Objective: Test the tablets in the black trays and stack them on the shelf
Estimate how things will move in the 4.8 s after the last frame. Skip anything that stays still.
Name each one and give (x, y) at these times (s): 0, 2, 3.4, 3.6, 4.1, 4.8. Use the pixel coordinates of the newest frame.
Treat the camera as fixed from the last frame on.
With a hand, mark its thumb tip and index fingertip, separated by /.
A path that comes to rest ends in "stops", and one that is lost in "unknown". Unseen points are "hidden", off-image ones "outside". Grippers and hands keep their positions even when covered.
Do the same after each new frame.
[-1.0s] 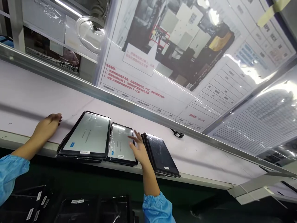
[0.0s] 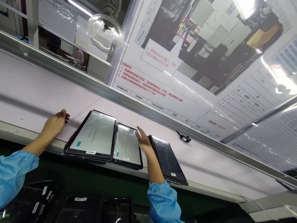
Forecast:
black tablet with protective film: (93, 134) outside outside outside stops
right hand: (136, 131)/(137, 126) outside outside/(114, 222) outside outside outside

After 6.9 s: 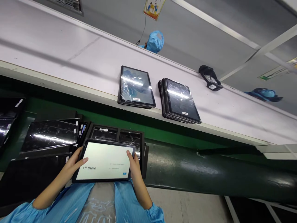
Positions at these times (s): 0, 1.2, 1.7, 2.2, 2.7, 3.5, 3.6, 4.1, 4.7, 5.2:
black tablet with protective film: (105, 161) (104, 161) (104, 162) (103, 163) (102, 163) (103, 162) (102, 163) (102, 161) (106, 155) (106, 155)
left hand: (86, 156)/(87, 146) (80, 163)/(80, 148) (80, 158)/(80, 147) (84, 146)/(86, 147) (81, 154)/(82, 145) (85, 171)/(76, 148) (77, 163)/(76, 148) (79, 160)/(78, 147) (87, 147)/(90, 144) (83, 155)/(86, 154)
right hand: (129, 151)/(128, 149) (127, 163)/(131, 151) (127, 162)/(131, 151) (128, 156)/(130, 150) (126, 152)/(126, 146) (123, 170)/(131, 149) (124, 168)/(130, 149) (126, 164)/(130, 148) (125, 151)/(128, 145) (127, 146)/(128, 143)

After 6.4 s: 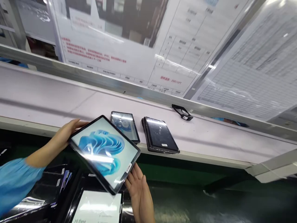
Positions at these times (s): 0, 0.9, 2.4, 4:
black tablet with protective film: (105, 152) (122, 124) stops
left hand: (83, 118)/(89, 123) (76, 203)/(75, 197) (62, 221)/(66, 213) unknown
right hand: (145, 172)/(134, 159) (117, 204)/(120, 198) (117, 209)/(122, 204) unknown

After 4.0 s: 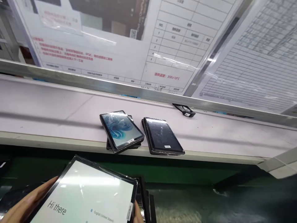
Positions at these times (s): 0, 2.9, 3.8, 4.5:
black tablet with dark screen: (163, 136) (158, 140) (162, 141) (169, 145)

